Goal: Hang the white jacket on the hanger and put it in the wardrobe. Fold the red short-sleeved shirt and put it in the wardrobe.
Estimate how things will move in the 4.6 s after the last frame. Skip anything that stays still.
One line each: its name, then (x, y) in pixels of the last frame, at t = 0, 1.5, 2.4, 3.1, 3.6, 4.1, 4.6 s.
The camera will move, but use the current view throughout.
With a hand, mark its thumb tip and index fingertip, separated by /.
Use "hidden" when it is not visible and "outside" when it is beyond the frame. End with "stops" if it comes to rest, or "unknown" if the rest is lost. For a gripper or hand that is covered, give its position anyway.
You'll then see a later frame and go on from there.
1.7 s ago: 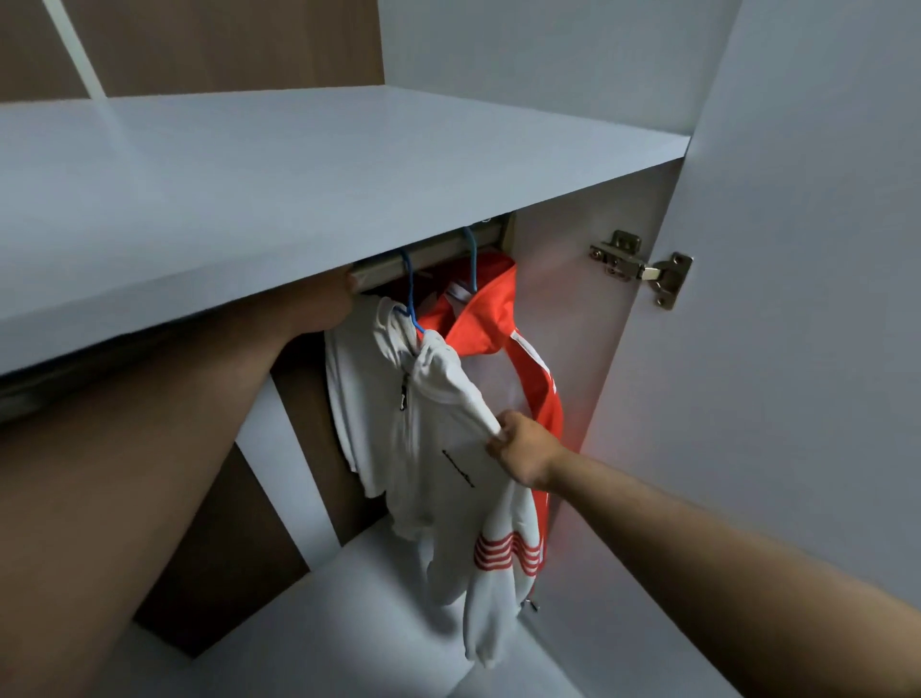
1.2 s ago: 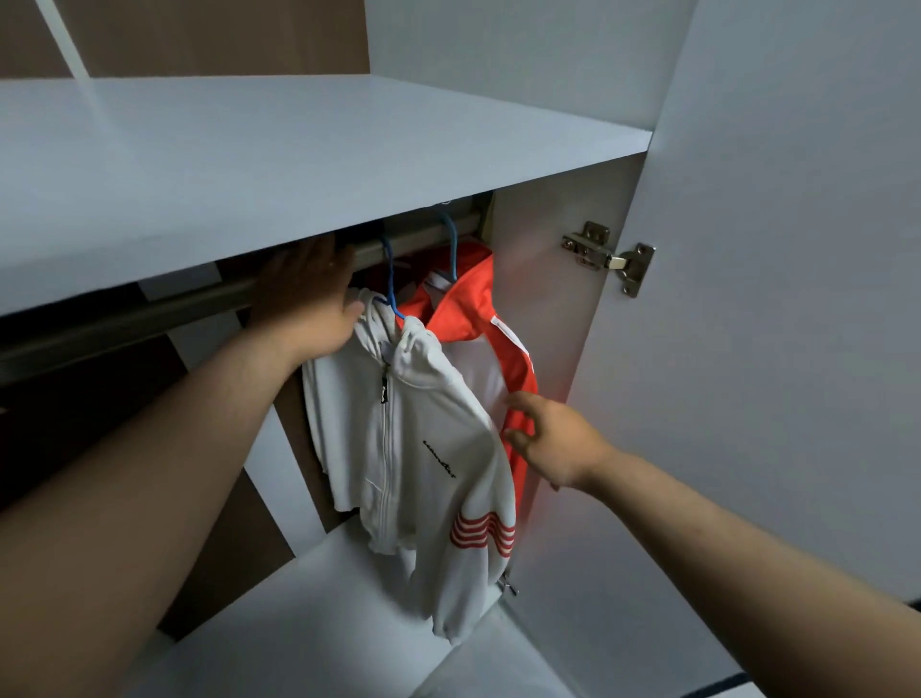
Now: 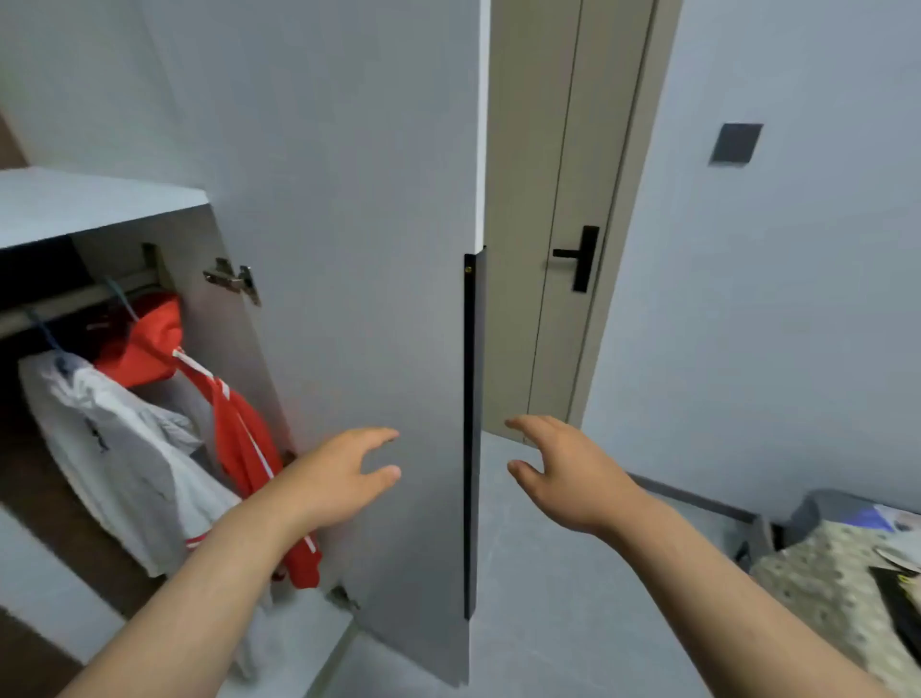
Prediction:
left hand: (396, 466)/(396, 426) (859, 572)/(893, 551) outside outside outside outside outside
right hand: (511, 455)/(506, 411) outside outside outside outside outside outside

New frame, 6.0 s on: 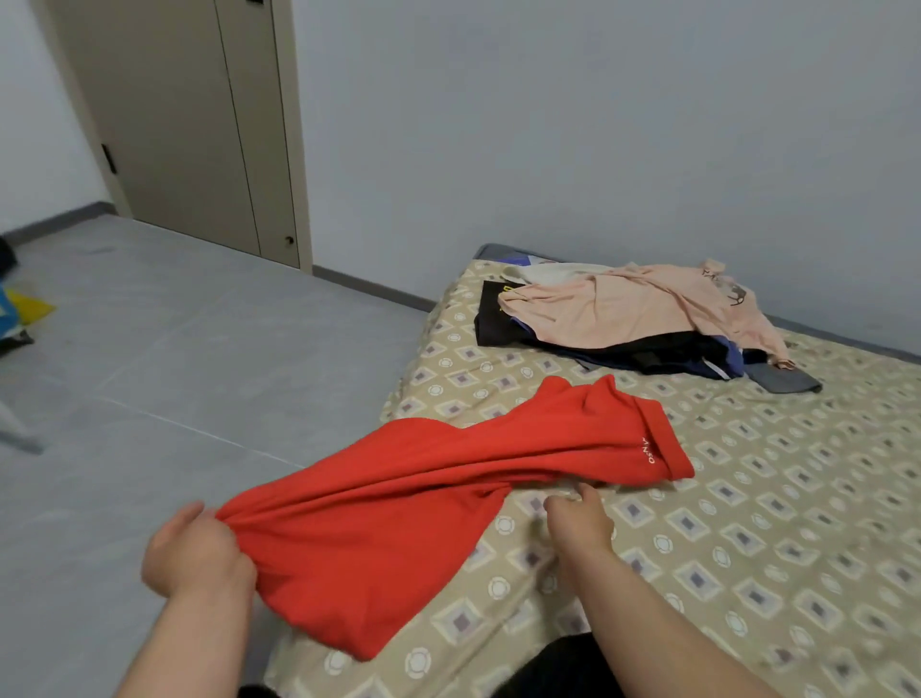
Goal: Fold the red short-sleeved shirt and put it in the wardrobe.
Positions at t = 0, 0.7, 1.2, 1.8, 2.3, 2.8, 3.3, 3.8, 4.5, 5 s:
red short-sleeved polo shirt: (453, 482) (445, 479) (468, 455) (444, 458) (455, 459) (486, 461) (507, 420) (533, 298) outside (666, 433)
left hand: (216, 522)/(200, 497) (419, 559)/(429, 523) (283, 491)/(294, 481) (464, 540)/(457, 531) (387, 460)/(395, 455) (377, 429)/(401, 420) (415, 443)/(427, 477) outside unknown
right hand: (551, 503)/(570, 485) (482, 479)/(472, 467) (550, 501)/(537, 478) (502, 500)/(481, 467) (468, 496)/(471, 502) (534, 381)/(513, 383) (619, 188)/(592, 187) outside unknown

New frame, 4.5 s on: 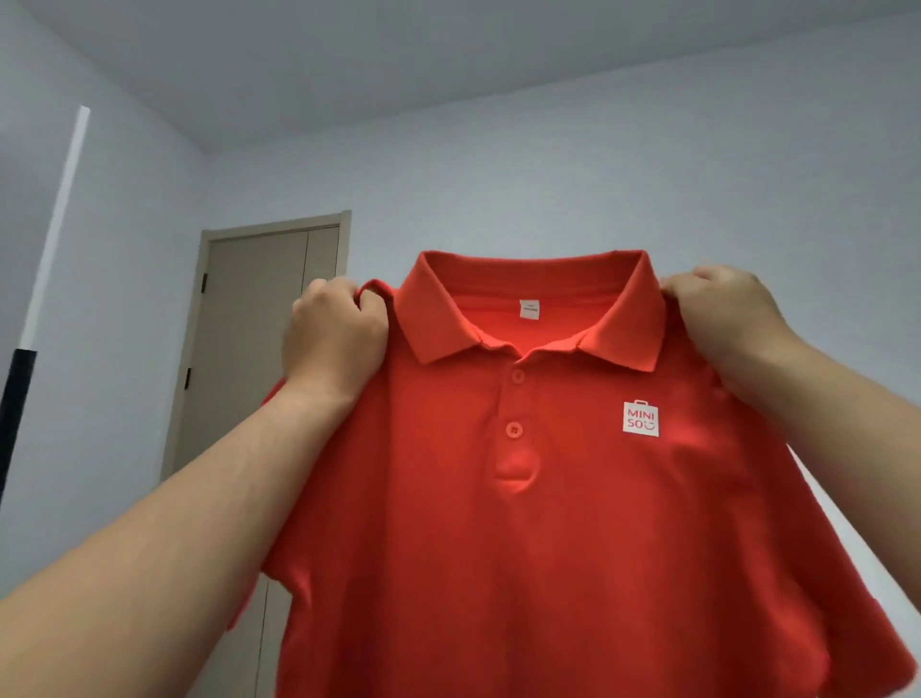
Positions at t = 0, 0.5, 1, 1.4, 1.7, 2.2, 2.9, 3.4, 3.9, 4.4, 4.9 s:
red short-sleeved polo shirt: (532, 540) outside outside outside outside outside outside outside outside outside outside
left hand: (363, 289)/(359, 319) (458, 676)/outside outside outside outside outside outside outside outside outside outside
right hand: (661, 283)/(664, 311) (672, 694)/outside outside outside outside outside outside outside outside outside outside

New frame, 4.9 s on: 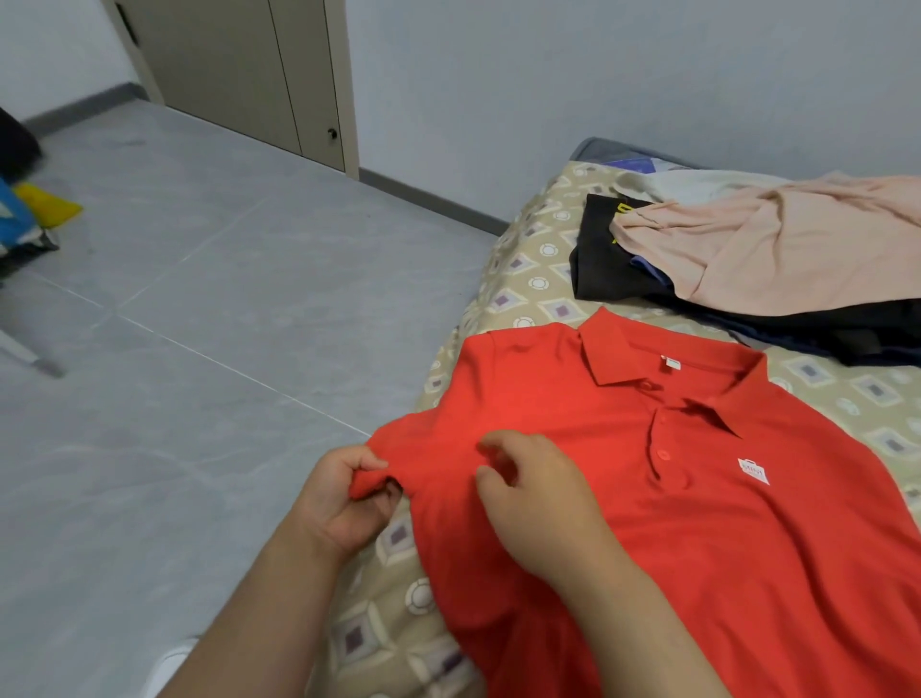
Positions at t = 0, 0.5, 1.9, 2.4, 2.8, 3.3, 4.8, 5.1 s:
red short-sleeved polo shirt: (662, 533) (672, 532) (694, 549) (711, 568) (668, 587) (676, 559) (887, 578) (876, 575)
left hand: (394, 467)/(400, 445) (439, 389)/(445, 317) (518, 432)/(505, 371) (567, 487)/(512, 397) (582, 484)/(515, 400) (802, 581)/(763, 491) outside outside
right hand: (481, 466)/(475, 437) (536, 400)/(529, 391) (594, 423)/(577, 383) (587, 446)/(575, 406) outside outside outside outside

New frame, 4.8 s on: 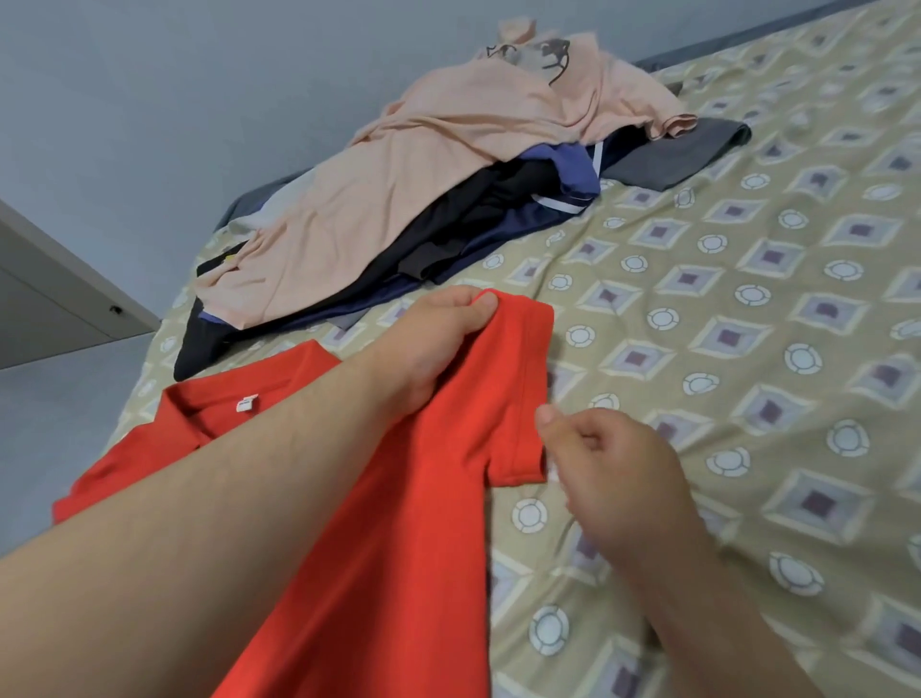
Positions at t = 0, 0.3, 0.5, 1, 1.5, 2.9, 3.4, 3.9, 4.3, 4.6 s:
red short-sleeved polo shirt: (367, 533) (368, 532) (368, 532) (294, 553) (351, 564) (250, 566) (257, 582) (257, 606) (263, 610) (281, 604)
left hand: (499, 301)/(511, 317) (490, 298)/(508, 307) (492, 301)/(500, 319) (477, 491)/(438, 419) (453, 359)/(450, 363) (404, 412)/(387, 382) (417, 498)/(422, 423) (423, 510)/(409, 437) (418, 511)/(405, 435) (429, 515)/(406, 432)
right hand: (537, 403)/(550, 440) (509, 447)/(527, 434) (563, 432)/(571, 458) (535, 444)/(577, 354) (595, 466)/(589, 362) (482, 539)/(430, 457) (458, 513)/(471, 458) (442, 527)/(461, 468) (449, 525)/(460, 459) (442, 523)/(457, 447)

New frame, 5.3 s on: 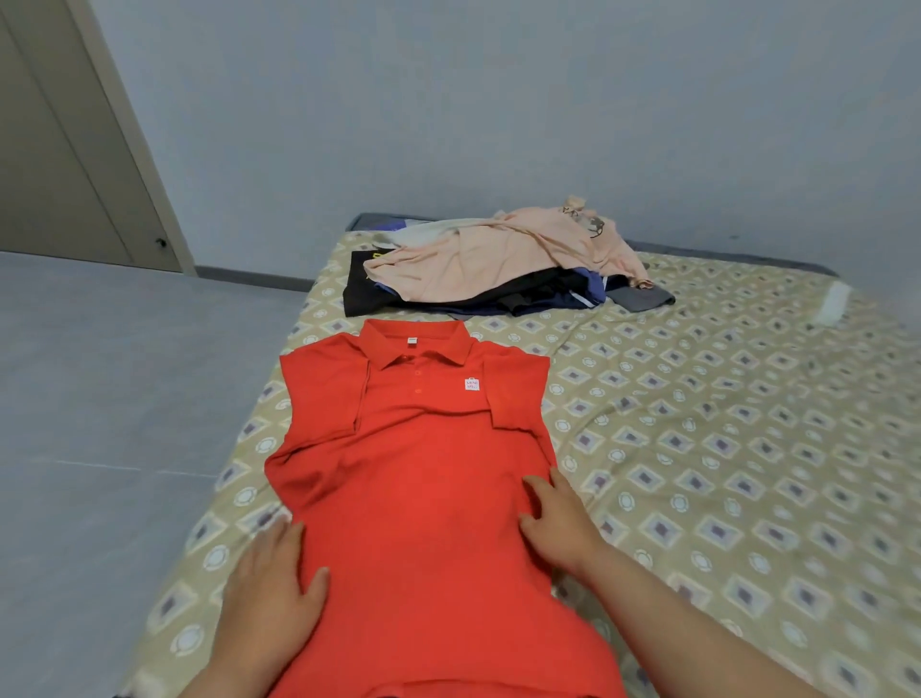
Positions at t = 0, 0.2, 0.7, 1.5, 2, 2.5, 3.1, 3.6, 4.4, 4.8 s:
red short-sleeved polo shirt: (424, 504) (417, 512) (408, 530) (395, 556) (397, 507) (405, 453) (415, 403) stops
left hand: (329, 575)/(301, 546) (320, 574)/(308, 597) (253, 602)/(287, 558) (101, 613)/(120, 589) (91, 555)/(82, 561) (185, 432)/(179, 433) (284, 315)/(276, 316) (269, 430)/(262, 421) (273, 456)/(280, 460) (257, 460)/(252, 464)
right hand: (521, 515)/(527, 477) (526, 539)/(536, 543) (545, 602)/(527, 563) (648, 632)/(640, 621) (640, 545)/(640, 527) (606, 438)/(612, 427) (546, 325)/(544, 318) (547, 408)/(543, 399) (545, 458)/(540, 466) (563, 461)/(562, 465)

